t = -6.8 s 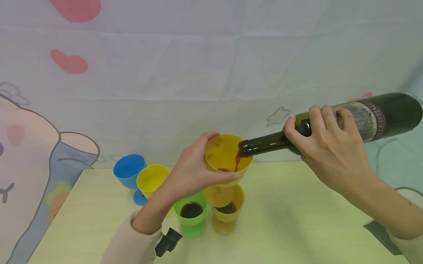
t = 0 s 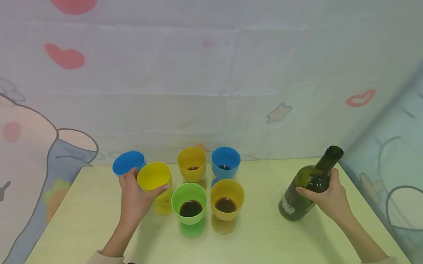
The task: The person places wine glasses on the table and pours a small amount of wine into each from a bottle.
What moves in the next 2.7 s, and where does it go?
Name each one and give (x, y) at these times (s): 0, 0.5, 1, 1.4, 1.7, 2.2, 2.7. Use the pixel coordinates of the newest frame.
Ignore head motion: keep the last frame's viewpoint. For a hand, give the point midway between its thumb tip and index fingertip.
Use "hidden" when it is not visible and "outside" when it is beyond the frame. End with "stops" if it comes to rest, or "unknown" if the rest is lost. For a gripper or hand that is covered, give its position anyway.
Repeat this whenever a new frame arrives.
dark green wine bottle: (306, 188) (306, 188) (306, 188) (306, 188) (305, 187) (304, 184) (294, 172)
bright yellow plastic goblet: (157, 184) (157, 185) (158, 184) (152, 186) (148, 186) (148, 183) (151, 176)
left hand: (155, 175) (155, 175) (158, 174) (151, 173) (149, 174) (150, 169) (154, 160)
right hand: (303, 176) (303, 175) (303, 175) (303, 175) (301, 175) (297, 172) (283, 162)

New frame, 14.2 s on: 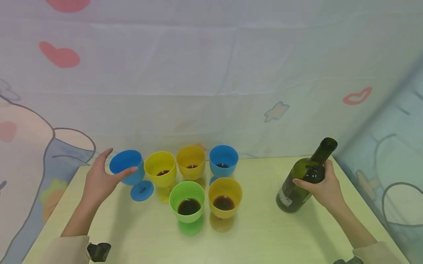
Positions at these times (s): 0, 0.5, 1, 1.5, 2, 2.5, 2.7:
blue plastic goblet: (130, 172) (130, 172) (130, 171) (129, 171) (126, 176) (130, 181) (133, 184)
left hand: (127, 156) (128, 158) (129, 158) (128, 160) (125, 163) (129, 167) (133, 169)

